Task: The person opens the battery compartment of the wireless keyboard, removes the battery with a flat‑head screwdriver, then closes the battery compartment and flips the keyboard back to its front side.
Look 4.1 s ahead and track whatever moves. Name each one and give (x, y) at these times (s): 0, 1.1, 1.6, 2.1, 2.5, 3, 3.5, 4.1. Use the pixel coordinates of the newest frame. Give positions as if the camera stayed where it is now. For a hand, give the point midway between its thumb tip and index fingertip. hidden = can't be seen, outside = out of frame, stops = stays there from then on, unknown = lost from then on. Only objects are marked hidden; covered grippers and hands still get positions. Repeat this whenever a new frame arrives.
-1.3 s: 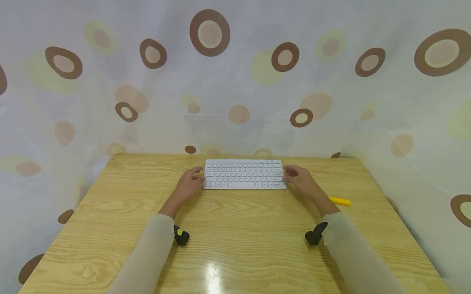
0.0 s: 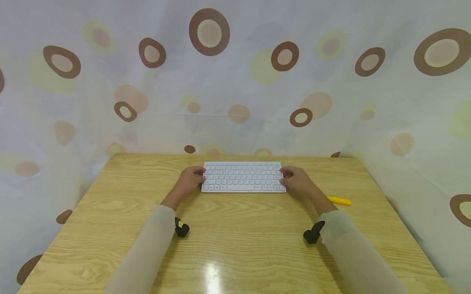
white wireless keyboard: (244, 177) (245, 201) (246, 206) (246, 207) (246, 207) (243, 201) (237, 191) (235, 182)
left hand: (212, 173) (210, 196) (210, 201) (209, 190) (209, 189) (207, 180) (204, 161) (214, 143)
right hand: (284, 174) (290, 197) (292, 203) (293, 210) (293, 211) (290, 210) (279, 207) (268, 207)

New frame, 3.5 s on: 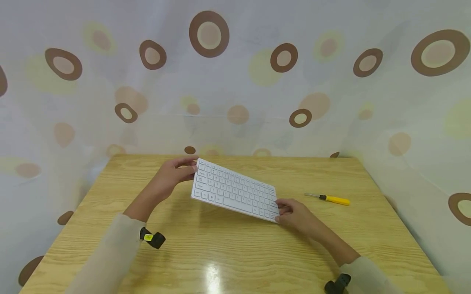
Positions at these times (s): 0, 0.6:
left hand: (204, 162) (214, 143)
right hand: (279, 207) (269, 207)

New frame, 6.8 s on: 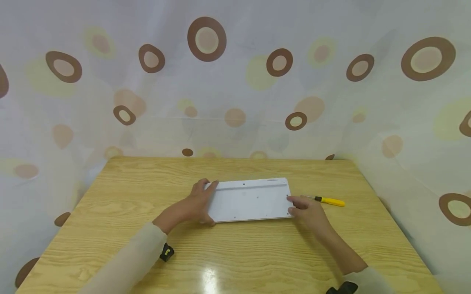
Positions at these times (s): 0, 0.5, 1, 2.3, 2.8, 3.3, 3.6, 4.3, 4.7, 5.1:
white wireless keyboard: (249, 200) (241, 206) (240, 210) stops
small white battery cover: (273, 180) (267, 188) (266, 193) stops
left hand: (224, 199) (218, 203) (217, 207) (253, 190) (268, 192) stops
right hand: (291, 200) (285, 209) (285, 214) (280, 193) stops

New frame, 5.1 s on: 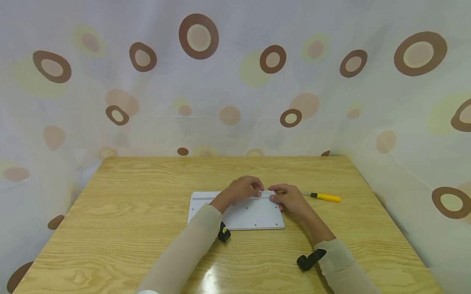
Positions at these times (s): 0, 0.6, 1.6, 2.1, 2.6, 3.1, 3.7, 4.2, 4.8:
small white battery cover: (265, 193) (248, 184) (191, 185) (189, 185) stops
left hand: (266, 190) (250, 182) (196, 183) (193, 183) (207, 183) (233, 187) (256, 191) stops
right hand: (273, 191) (273, 191) (273, 191) (273, 191) (273, 191) (273, 191) (273, 191) (283, 184) (315, 184)

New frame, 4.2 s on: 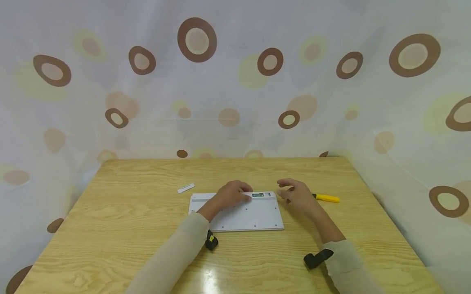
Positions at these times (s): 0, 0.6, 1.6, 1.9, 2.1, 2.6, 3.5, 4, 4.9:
yellow-handled screwdriver: (322, 198) (322, 198) (320, 198) (320, 199) (321, 200) (321, 197) (310, 181) (286, 178) (270, 178)
right hand: (282, 185) (313, 185) (326, 197) (327, 198) (328, 199) (328, 194) (317, 169) (297, 166) (279, 165)

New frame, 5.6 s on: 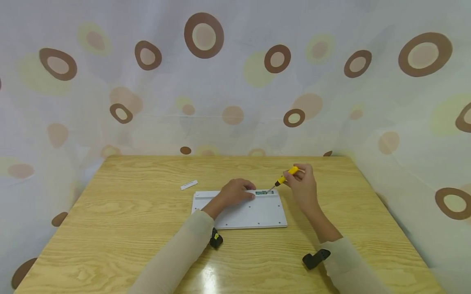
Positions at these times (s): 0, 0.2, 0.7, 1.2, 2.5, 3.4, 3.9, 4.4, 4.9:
yellow-handled screwdriver: (283, 178) (290, 183) (291, 189) (291, 188) (291, 184) (294, 197) (302, 197) (331, 200) (336, 204)
right hand: (292, 168) (301, 172) (304, 181) (304, 181) (303, 175) (302, 196) (308, 197) (333, 200) (339, 206)

